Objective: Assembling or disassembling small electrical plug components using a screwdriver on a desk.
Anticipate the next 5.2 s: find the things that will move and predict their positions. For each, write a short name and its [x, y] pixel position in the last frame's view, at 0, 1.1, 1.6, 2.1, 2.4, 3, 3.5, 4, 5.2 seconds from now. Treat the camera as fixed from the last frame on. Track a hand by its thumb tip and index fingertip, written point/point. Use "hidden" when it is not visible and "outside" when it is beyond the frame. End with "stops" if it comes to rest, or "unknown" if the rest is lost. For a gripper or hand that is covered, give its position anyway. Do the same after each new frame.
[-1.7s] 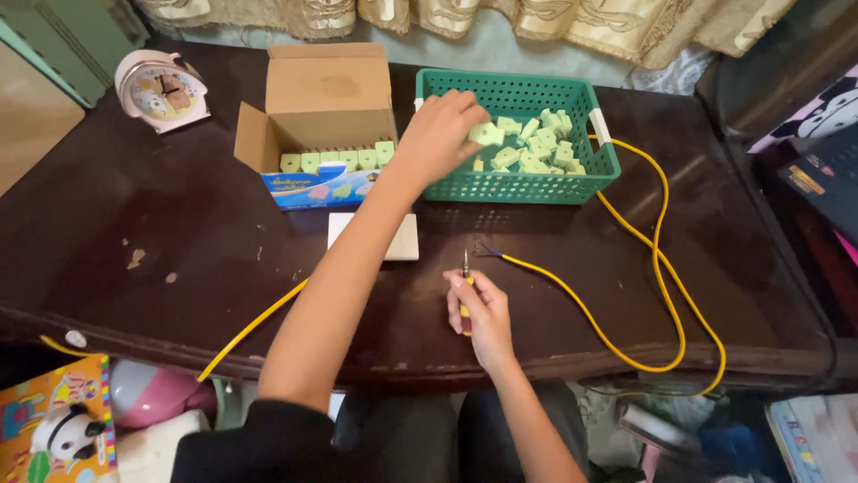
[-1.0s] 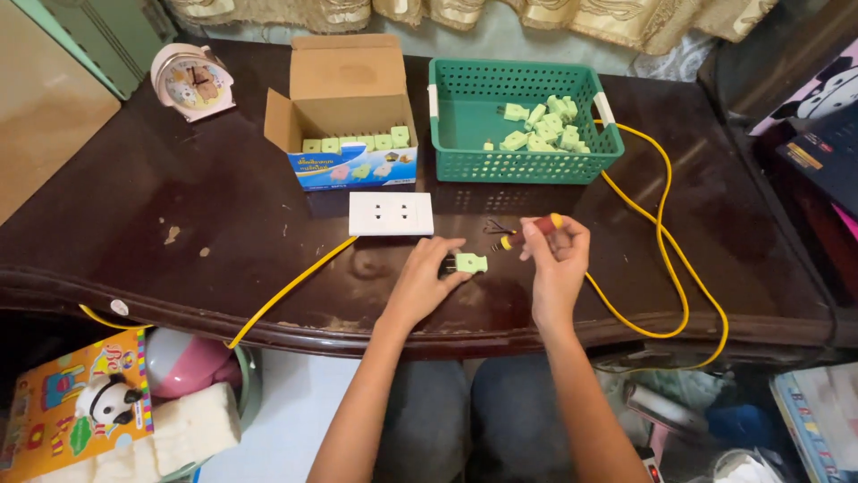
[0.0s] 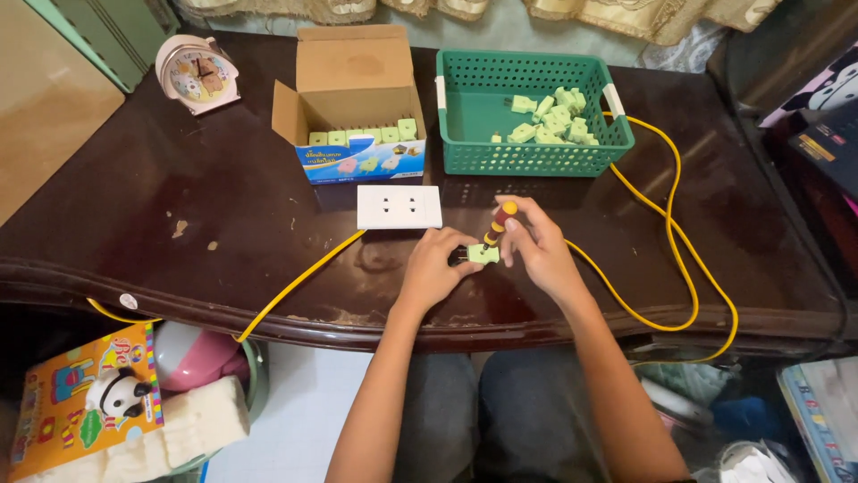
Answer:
right hand: [513, 221]/[503, 202] [491, 214]/[476, 204] [492, 210]/[498, 197] [501, 203]/[494, 189] [487, 209]/[485, 204] [486, 214]/[484, 207] [492, 211]/[496, 208] [489, 215]/[503, 203] [506, 208]/[491, 193]

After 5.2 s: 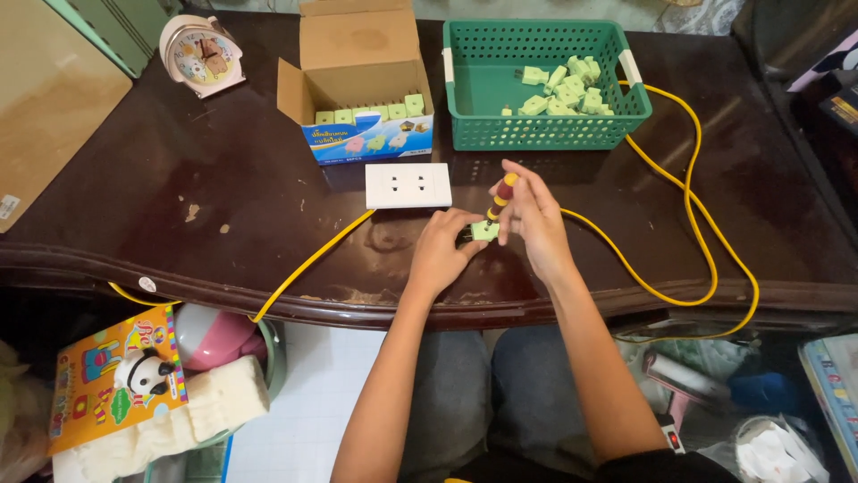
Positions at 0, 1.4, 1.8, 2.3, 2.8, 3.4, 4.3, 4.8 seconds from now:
red and yellow screwdriver: [500, 199] [502, 201] [512, 194] [514, 202] [512, 196] [521, 196] [522, 203] [521, 203]
light green electrical plug: [484, 231] [485, 231] [486, 231] [487, 249] stops
left hand: [484, 244]/[483, 221] [484, 245]/[482, 222] [484, 244]/[481, 219] [484, 268]/[475, 213] [501, 258]/[481, 215] [508, 261]/[483, 219] [487, 256]/[479, 255] [485, 248]/[487, 235]
right hand: [517, 181]/[502, 167] [508, 188]/[504, 169] [522, 177]/[525, 167] [526, 183]/[528, 178] [527, 183]/[529, 179] [542, 186]/[542, 185] [518, 218]/[535, 195] [518, 220]/[533, 194]

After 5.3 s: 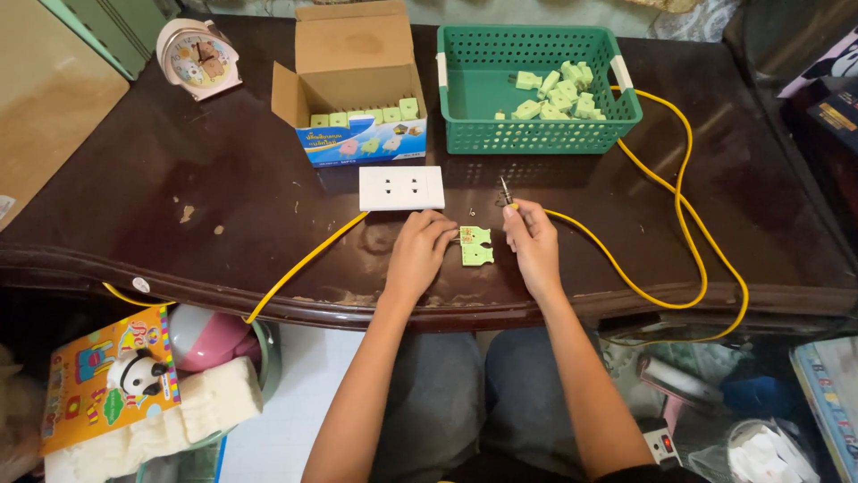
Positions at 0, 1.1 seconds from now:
red and yellow screwdriver: [513, 211] [495, 231]
metal plug prong: [454, 239] [458, 202]
left hand: [456, 231]/[456, 228] [452, 207]/[449, 196]
right hand: [509, 210]/[506, 202] [478, 228]/[482, 218]

